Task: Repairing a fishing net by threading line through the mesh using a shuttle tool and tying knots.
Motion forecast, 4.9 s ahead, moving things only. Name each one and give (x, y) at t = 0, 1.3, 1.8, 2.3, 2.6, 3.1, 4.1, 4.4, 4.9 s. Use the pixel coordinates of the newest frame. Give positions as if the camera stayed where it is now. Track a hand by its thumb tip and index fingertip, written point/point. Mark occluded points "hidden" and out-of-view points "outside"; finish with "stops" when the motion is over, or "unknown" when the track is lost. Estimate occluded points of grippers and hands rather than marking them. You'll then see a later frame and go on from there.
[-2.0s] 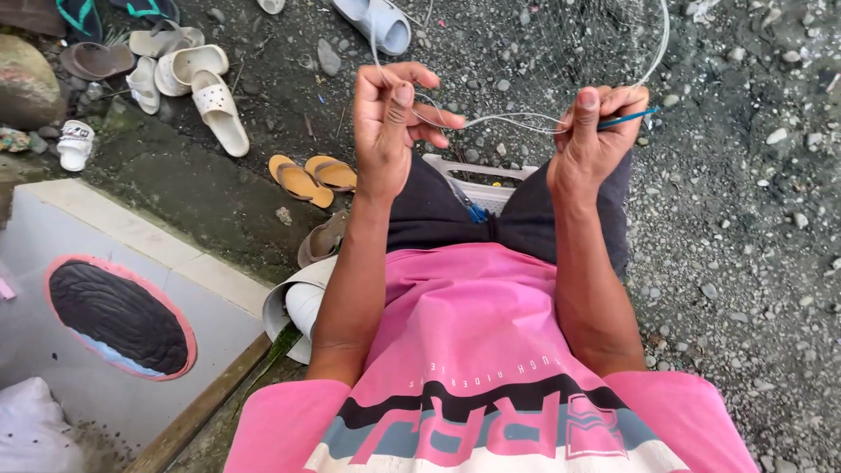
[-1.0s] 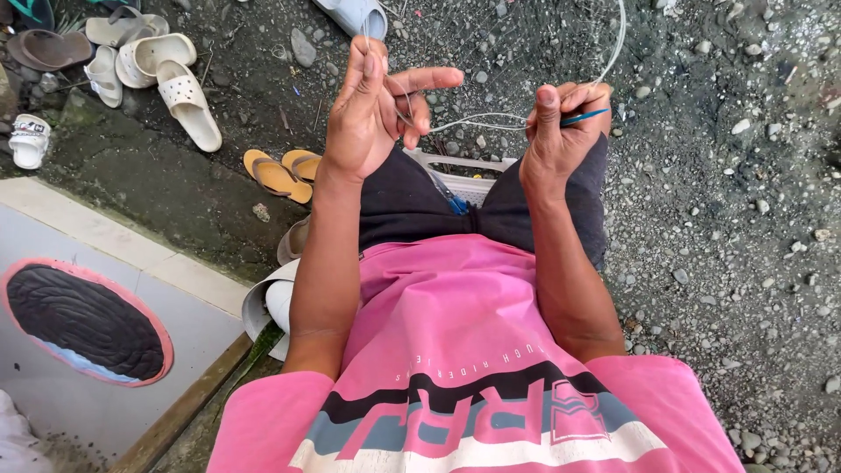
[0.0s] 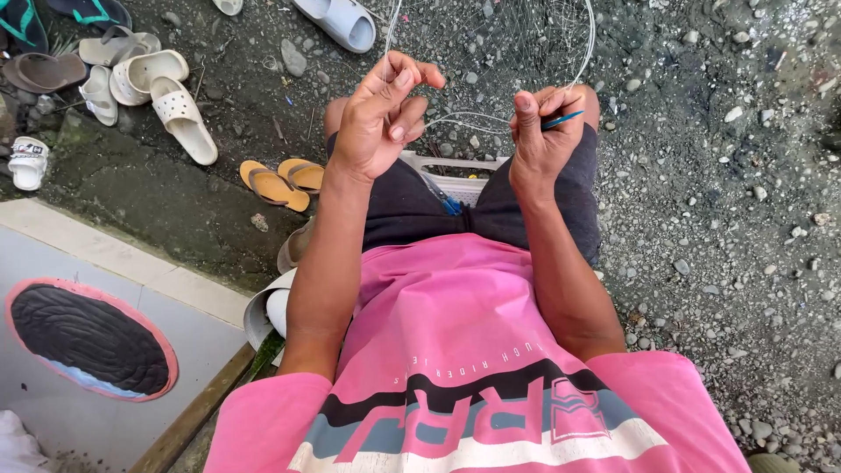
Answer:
blue netting shuttle: (552, 124) (563, 127) (601, 84) (517, 121) (580, 142) (506, 152) (470, 118) (513, 135) (525, 152)
clear fishing net with white edge cord: (489, 66) (509, 59) (469, 41) (395, 69) (376, 72) (393, 66) (401, 58) (440, 56) (425, 65)
left hand: (411, 74)/(410, 83) (463, 85)/(466, 78) (522, 161)/(472, 101) (420, 124)/(358, 112) (394, 126)/(331, 107) (419, 118)/(358, 106) (385, 97)/(362, 92) (420, 86)/(395, 91) (429, 119)/(404, 121)
right hand: (524, 93)/(547, 111) (538, 96)/(559, 116) (633, 77)/(580, 101) (471, 142)/(495, 121) (521, 120)/(535, 113) (448, 146)/(469, 92) (440, 96)/(443, 97) (492, 106)/(492, 107) (492, 109)/(494, 109)

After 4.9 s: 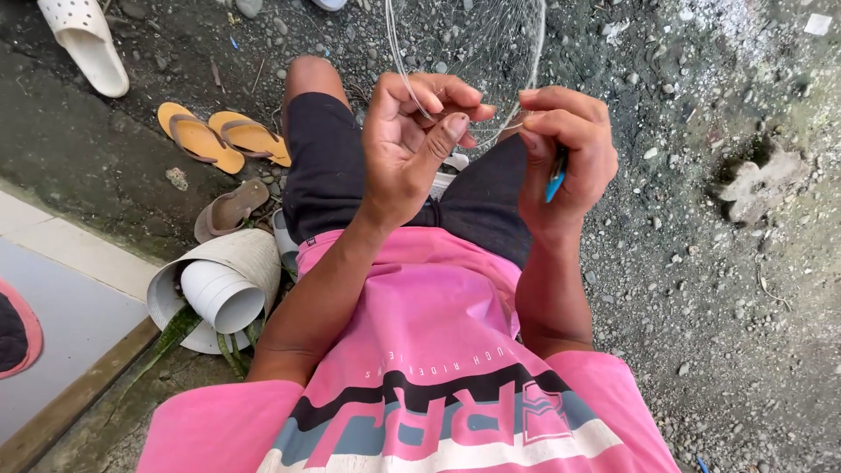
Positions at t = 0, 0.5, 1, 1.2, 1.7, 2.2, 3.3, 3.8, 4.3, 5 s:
blue netting shuttle: (557, 173) (537, 162) (505, 102) (498, 85) (447, 105) (456, 125) (484, 215) (502, 245) (482, 100) (488, 110)
clear fishing net with white edge cord: (473, 59) (455, 58) (425, 49) (426, 46) (421, 8) (427, 22) (447, 68) (419, 46) (430, 44) (443, 44)
left hand: (460, 117)/(432, 112) (480, 131)/(433, 115) (438, 107)/(407, 113) (439, 109)/(410, 115) (432, 94)/(414, 93) (441, 88)/(411, 98) (441, 136)/(414, 140) (388, 92)/(390, 109) (402, 85)/(422, 121) (413, 89)/(422, 121)
right hand: (535, 124)/(533, 123) (522, 107)/(521, 104) (515, 109)/(499, 93) (482, 86)/(494, 74) (401, 169)/(459, 165) (453, 123)/(519, 37) (450, 214)/(432, 223) (465, 199)/(458, 188) (463, 86)/(473, 89) (476, 87)/(480, 99)

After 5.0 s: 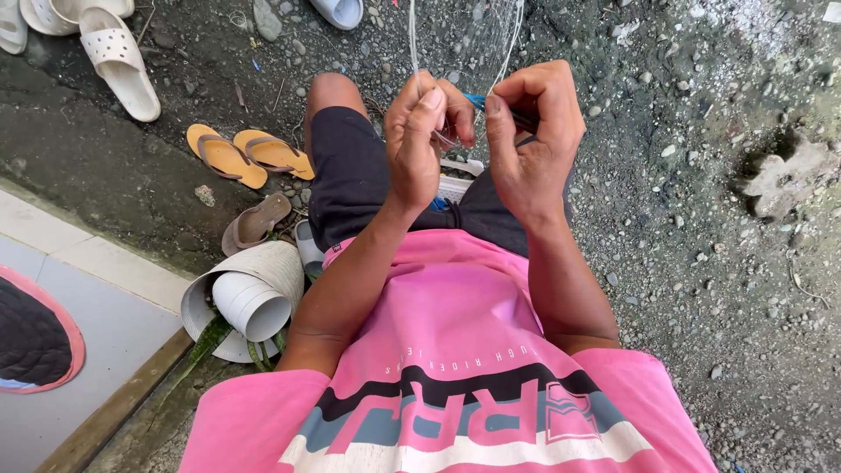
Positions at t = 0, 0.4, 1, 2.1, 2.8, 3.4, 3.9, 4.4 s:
blue netting shuttle: (510, 112) (477, 80) (513, 192) (526, 241) (621, 159) (463, 89) (406, 273) (469, 223)
clear fishing net with white edge cord: (465, 53) (478, 35) (458, 54) (442, 50) (469, 28) (430, 31) (463, 20) outside
left hand: (438, 96)/(447, 125) (456, 80)/(472, 106) (427, 99)/(443, 127) (406, 78)/(424, 93) (437, 45)/(442, 40) (387, 82)/(399, 92) (406, 57)/(412, 81) (428, 103)/(374, 85)
right hand: (498, 91)/(502, 102) (475, 85)/(469, 74) (493, 176)/(482, 169) (483, 219)/(468, 209) (588, 145)/(587, 130) (457, 78)/(463, 77) (404, 236)/(397, 238) (483, 242)/(449, 201)

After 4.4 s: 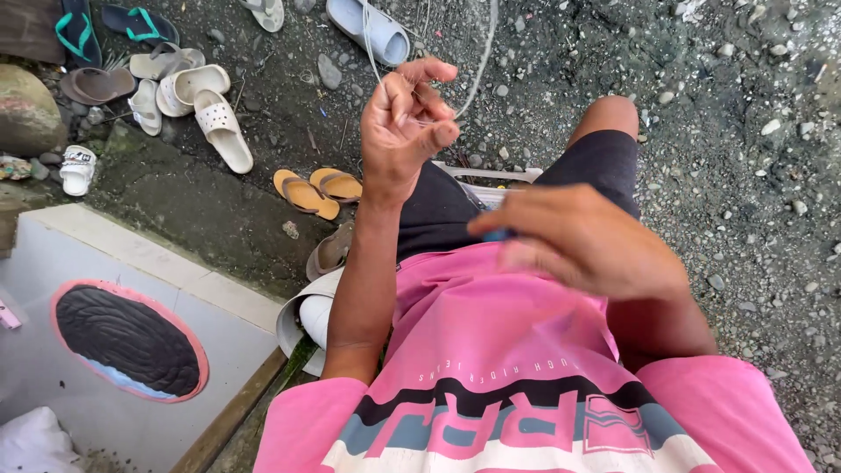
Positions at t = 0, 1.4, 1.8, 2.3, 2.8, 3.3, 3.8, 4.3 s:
blue netting shuttle: (497, 234) (537, 152) (558, 148) (585, 140) (527, 133) (463, 125) (465, 104) (502, 168)
clear fishing net with white edge cord: (434, 42) (424, 65) (423, 77) (429, 81) (431, 76) (442, 82) (462, 55) (446, 59)
left hand: (452, 129)/(404, 121) (421, 110)/(409, 130) (404, 114)/(393, 134) (404, 121)/(386, 130) (416, 113)/(404, 134) (424, 124)/(413, 144) (438, 105)/(423, 120) (426, 92)/(409, 110)
right hand: (509, 251)/(479, 215) (509, 147)/(515, 135) (520, 151)/(515, 149) (547, 143)/(533, 140) (496, 199)/(447, 161) (459, 116)/(469, 114) (433, 126)/(430, 129) (482, 166)/(482, 150)

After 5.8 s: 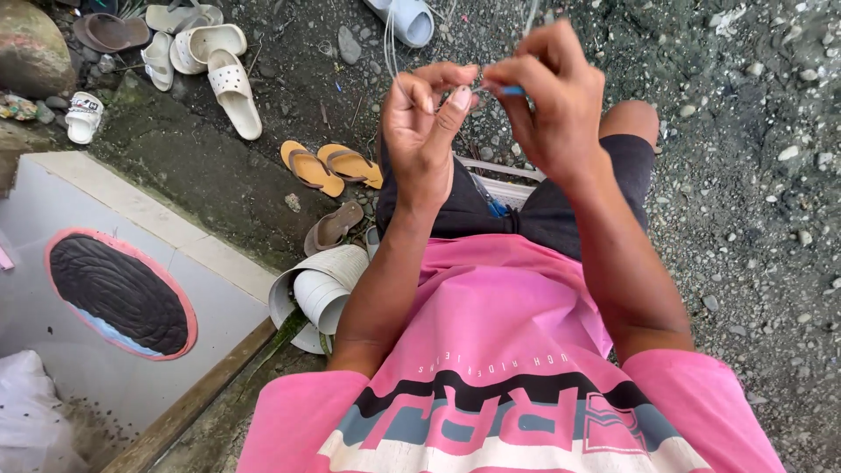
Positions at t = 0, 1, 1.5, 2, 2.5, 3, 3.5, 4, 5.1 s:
blue netting shuttle: (515, 91) (522, 160) (627, 127) (534, 121) (521, 120) (496, 359) (519, 115) (548, 147) (622, 131)
clear fishing net with white edge cord: (457, 42) (493, 79) (505, 70) (510, 70) (529, 48) (509, 43) (509, 54) (512, 55) (506, 74)
left hand: (463, 96)/(431, 111) (476, 129)/(443, 132) (491, 127)/(474, 129) (496, 137)/(482, 141) (499, 124)/(483, 121) (496, 117)/(466, 118) (487, 109)/(475, 139) (503, 124)/(472, 129) (520, 125)/(481, 130)
right hand: (492, 74)/(491, 71) (537, 136)/(513, 128) (633, 142)/(598, 87) (541, 104)/(550, 112) (501, 138)/(494, 131) (473, 374)/(471, 360) (530, 98)/(545, 116) (565, 156)/(541, 131) (575, 141)/(557, 140)

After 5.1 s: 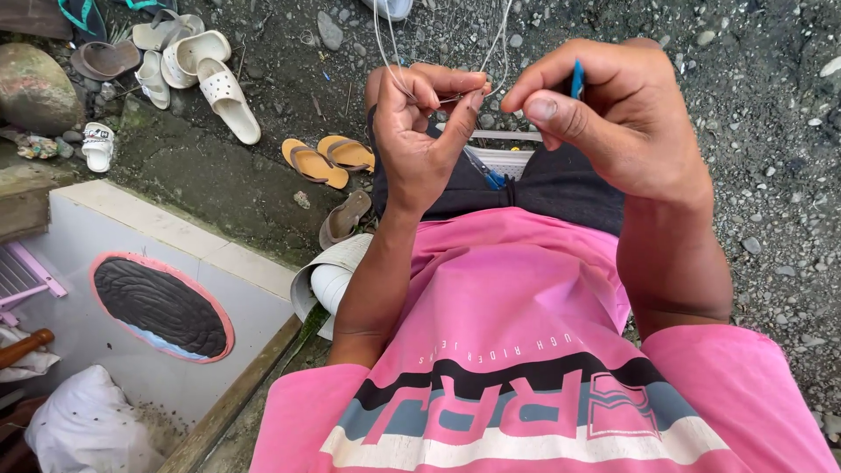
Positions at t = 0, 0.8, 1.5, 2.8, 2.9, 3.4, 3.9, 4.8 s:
blue netting shuttle: (578, 81) (522, 204) (527, 235) (539, 108) (545, 106) (542, 106) (535, 100) (515, 108)
clear fishing net with white edge cord: (447, 39) (455, 53) (460, 53) (495, 4) (498, 5) (501, 6) outside outside
left hand: (475, 93)/(432, 106) (480, 113)/(436, 113) (480, 130)/(436, 133) (457, 118)/(475, 120) (452, 113)/(472, 121) (429, 97)/(474, 123) (432, 90)/(472, 120) (416, 106)/(461, 133)
right hand: (527, 102)/(511, 104) (492, 214)/(470, 198) (477, 224)/(451, 211) (526, 104)/(532, 97) (534, 101)/(536, 96) (521, 99)/(532, 94) (523, 91)/(531, 85) (499, 118)/(507, 83)

